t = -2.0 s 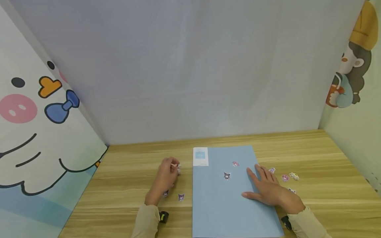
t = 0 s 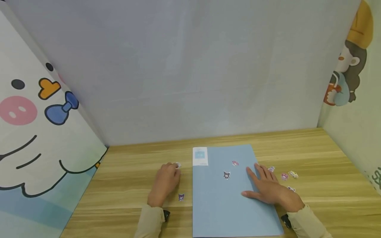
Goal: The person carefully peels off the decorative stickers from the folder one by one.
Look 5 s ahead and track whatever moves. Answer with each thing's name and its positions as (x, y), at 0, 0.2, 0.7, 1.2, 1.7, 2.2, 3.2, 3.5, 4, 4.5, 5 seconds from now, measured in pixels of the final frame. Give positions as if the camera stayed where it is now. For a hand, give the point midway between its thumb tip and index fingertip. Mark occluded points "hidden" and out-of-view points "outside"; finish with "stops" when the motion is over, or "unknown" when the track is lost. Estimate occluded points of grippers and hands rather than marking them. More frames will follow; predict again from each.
black and white cartoon sticker: (227, 175) (227, 175) (227, 175) (227, 175) (227, 175) (227, 175) (228, 175) (225, 173) (215, 173) (205, 174) (194, 172)
left hand: (177, 166) (184, 163) (196, 163) (206, 165) (212, 167) (218, 169) (222, 169) (220, 167) (211, 170) (201, 170) (189, 167)

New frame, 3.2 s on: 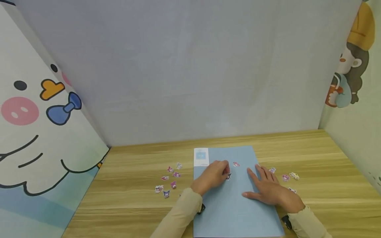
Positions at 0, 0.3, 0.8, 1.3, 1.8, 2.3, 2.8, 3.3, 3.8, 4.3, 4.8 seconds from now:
black and white cartoon sticker: (229, 176) (226, 174) (216, 174) (206, 175) (194, 173) (186, 174) (185, 181) stops
left hand: (223, 170) (221, 168) (212, 171) (201, 171) (190, 168) (183, 169) (181, 175) (182, 177) (186, 175) (203, 178) (207, 186)

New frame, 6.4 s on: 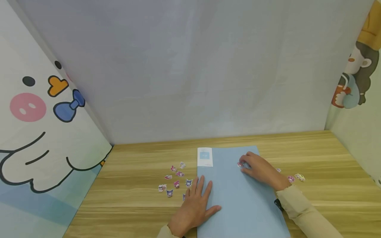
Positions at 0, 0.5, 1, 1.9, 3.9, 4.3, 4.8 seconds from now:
pink and white cartoon sticker: (240, 165) (241, 162) (242, 162) (241, 164) (273, 161) stops
right hand: (235, 163) (233, 162) (233, 162) (234, 161) (266, 157) stops

